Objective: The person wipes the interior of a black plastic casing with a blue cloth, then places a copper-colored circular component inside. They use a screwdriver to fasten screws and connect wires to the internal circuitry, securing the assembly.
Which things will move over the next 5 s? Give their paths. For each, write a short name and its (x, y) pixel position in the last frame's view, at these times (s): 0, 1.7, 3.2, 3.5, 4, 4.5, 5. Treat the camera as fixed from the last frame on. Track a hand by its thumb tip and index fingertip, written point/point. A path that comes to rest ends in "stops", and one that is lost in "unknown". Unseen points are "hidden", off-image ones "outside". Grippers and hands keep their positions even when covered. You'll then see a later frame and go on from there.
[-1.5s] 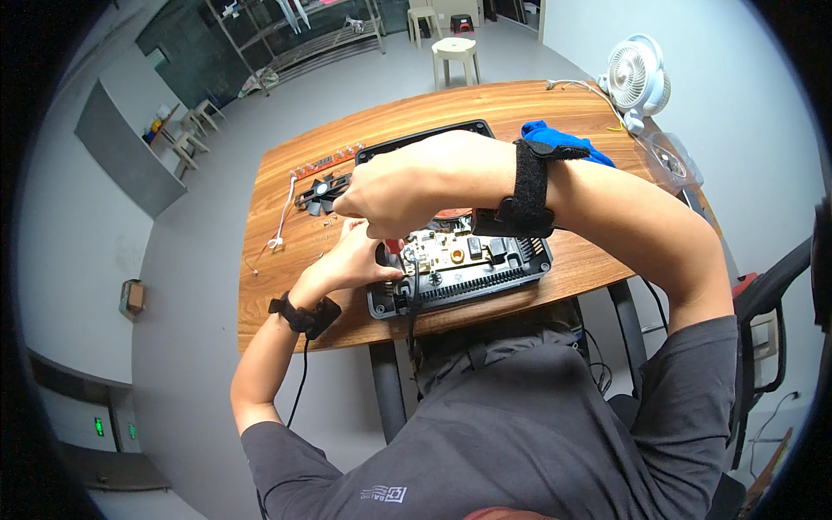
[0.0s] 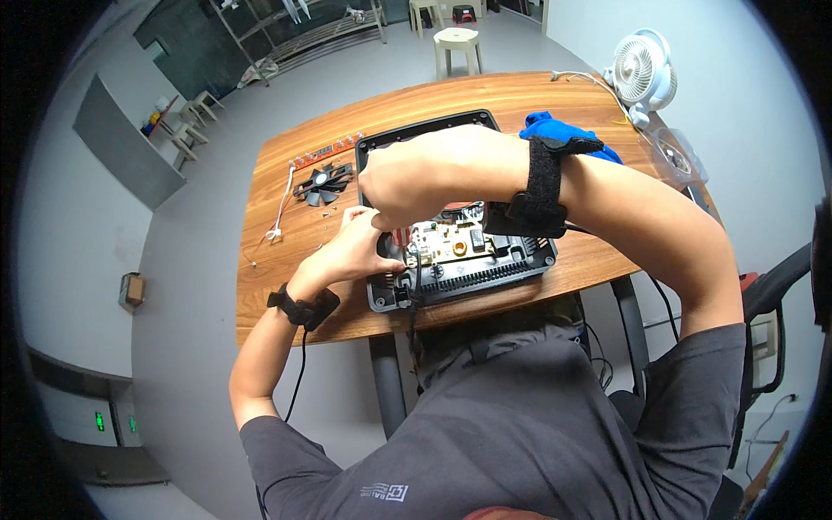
red and white screwdriver: (398, 235) (388, 238) (391, 240) (391, 236) (389, 228) (394, 195) (401, 179)
left hand: (402, 270)/(404, 232) (403, 268)/(410, 220) (324, 219)/(337, 207) (320, 220)/(331, 210) (312, 224)/(319, 212) (328, 226)/(324, 220) (327, 220)/(326, 218)
right hand: (399, 222)/(398, 199) (389, 223)/(394, 204) (377, 232)/(399, 206) (388, 221)/(390, 201) (385, 216)/(397, 196) (390, 181)/(397, 162) (405, 168)/(410, 148)

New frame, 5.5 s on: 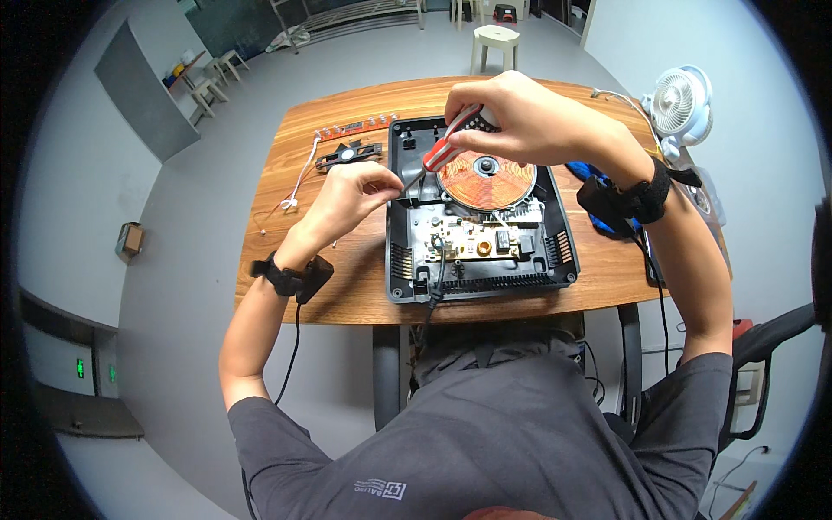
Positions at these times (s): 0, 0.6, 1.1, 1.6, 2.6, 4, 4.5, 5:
red and white screwdriver: (439, 152) (449, 141) (459, 141) (469, 150) (440, 185) stops
small metal screw: (402, 191) (401, 183) (409, 188) (429, 195) (420, 224) hidden hidden hidden
left hand: (394, 193)/(398, 185) (397, 185)/(402, 181) (405, 192)/(412, 177) (411, 236)/(419, 195) (424, 259)/(427, 186) (428, 258)/(428, 202) stops
right hand: (453, 141)/(456, 120) (463, 131)/(465, 107) (475, 126)/(479, 113) (480, 138)/(485, 122) (446, 173)/(448, 153) (421, 155)/(443, 139) (416, 163)/(437, 142) (424, 165)/(441, 142)

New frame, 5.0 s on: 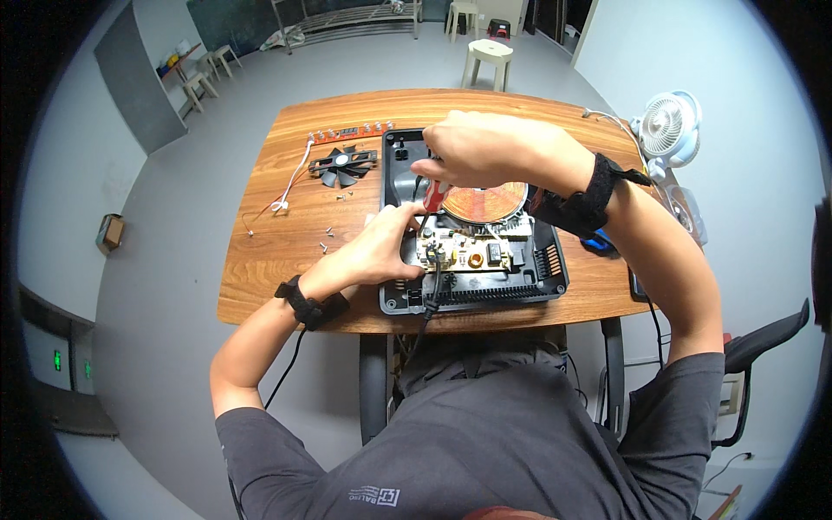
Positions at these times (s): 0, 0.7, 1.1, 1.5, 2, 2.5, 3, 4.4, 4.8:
right hand: (425, 175)/(442, 153) (414, 178)/(424, 154) (410, 167)/(420, 147) (410, 169)/(431, 145) (415, 170)/(427, 152) (421, 174)/(426, 161) (430, 189)/(428, 164) (424, 187)/(456, 176) (423, 188)/(453, 177)

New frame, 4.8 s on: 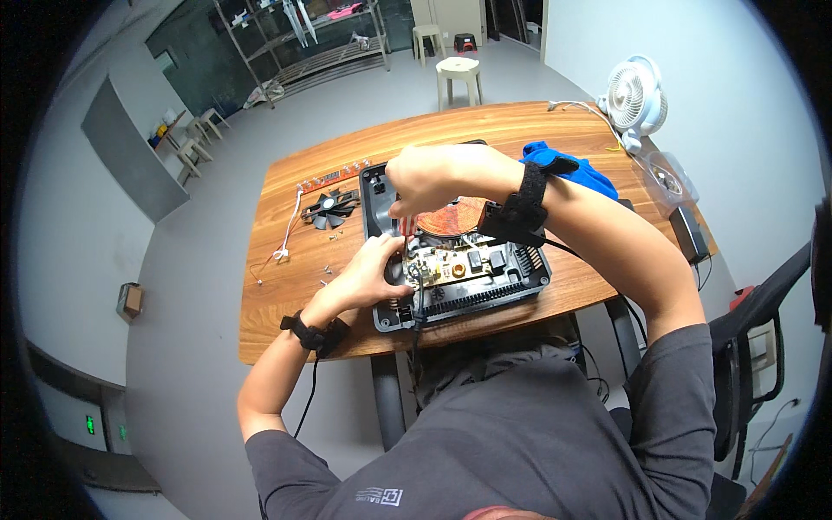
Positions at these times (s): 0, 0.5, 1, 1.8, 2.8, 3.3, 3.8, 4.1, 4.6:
red and white screwdriver: (407, 224) (407, 226) (410, 224) (421, 229) (500, 134) (506, 166) (509, 185) (514, 186) (537, 199)
left hand: (407, 290)/(412, 237) (406, 291)/(411, 238) (409, 291)/(412, 241) (407, 292)/(410, 246) (415, 290)/(409, 223) (415, 288)/(413, 232) (415, 290)/(414, 238) (411, 290)/(413, 239) (391, 228)/(394, 207)
right hand: (394, 216)/(420, 199) (391, 218)/(415, 200) (395, 216)/(420, 200) (405, 232)/(420, 211) (519, 134)/(529, 135) (518, 172)/(530, 171) (516, 189)/(527, 185) (516, 188)/(529, 186) (483, 180)/(483, 170)

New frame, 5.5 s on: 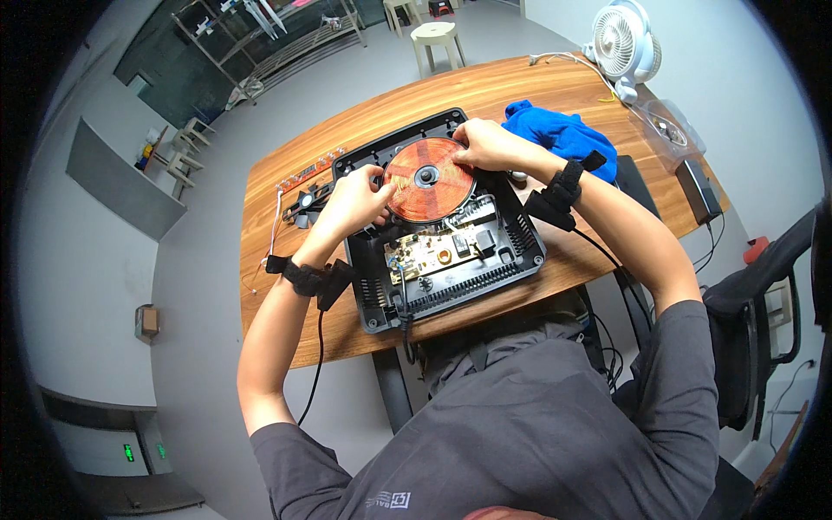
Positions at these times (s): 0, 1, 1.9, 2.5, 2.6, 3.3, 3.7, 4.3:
round copper induction coil: (428, 178) (429, 180) (440, 221) (433, 227) stops
left hand: (396, 184)/(382, 175) (391, 195)/(380, 171) (409, 241)/(393, 231) (407, 257)/(378, 242) (407, 258)/(380, 245) (404, 260)/(375, 251) (405, 261)/(375, 253) (400, 269)/(379, 260)
right hand: (455, 160)/(457, 143) (453, 141)/(454, 147) (455, 179)/(456, 172) (455, 173)/(443, 172) (462, 160)/(449, 157) (475, 186)/(470, 183) stops

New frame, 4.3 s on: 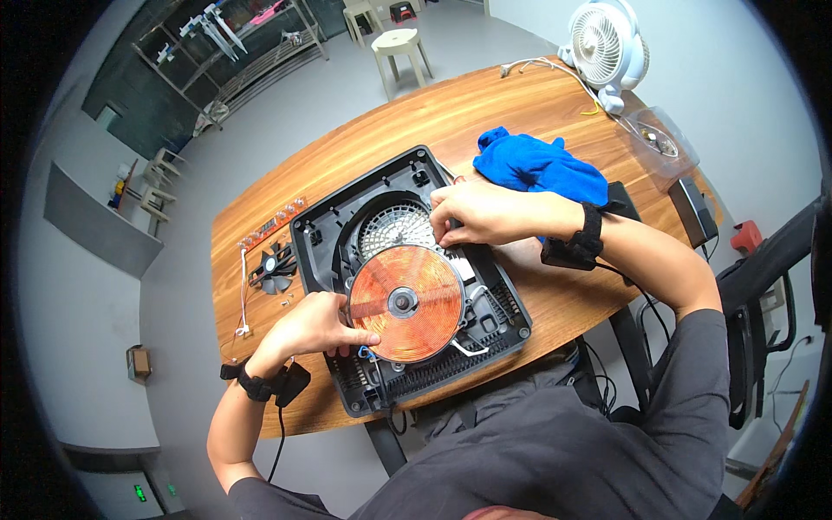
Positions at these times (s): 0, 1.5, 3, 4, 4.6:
red and white screwdriver: hidden (452, 222) (456, 166) (293, 338) (274, 387)
small metal screw: hidden hidden hidden (290, 274) (315, 274)
left hand: (376, 340)/(353, 328) (303, 299)/(291, 310) (290, 296)/(288, 290) (282, 271)/(287, 272) (317, 285)/(314, 274)
right hand: (444, 246)/(446, 240) (469, 185)/(476, 172) (495, 149)/(505, 140) (400, 231)/(411, 209) (393, 247)/(398, 224)

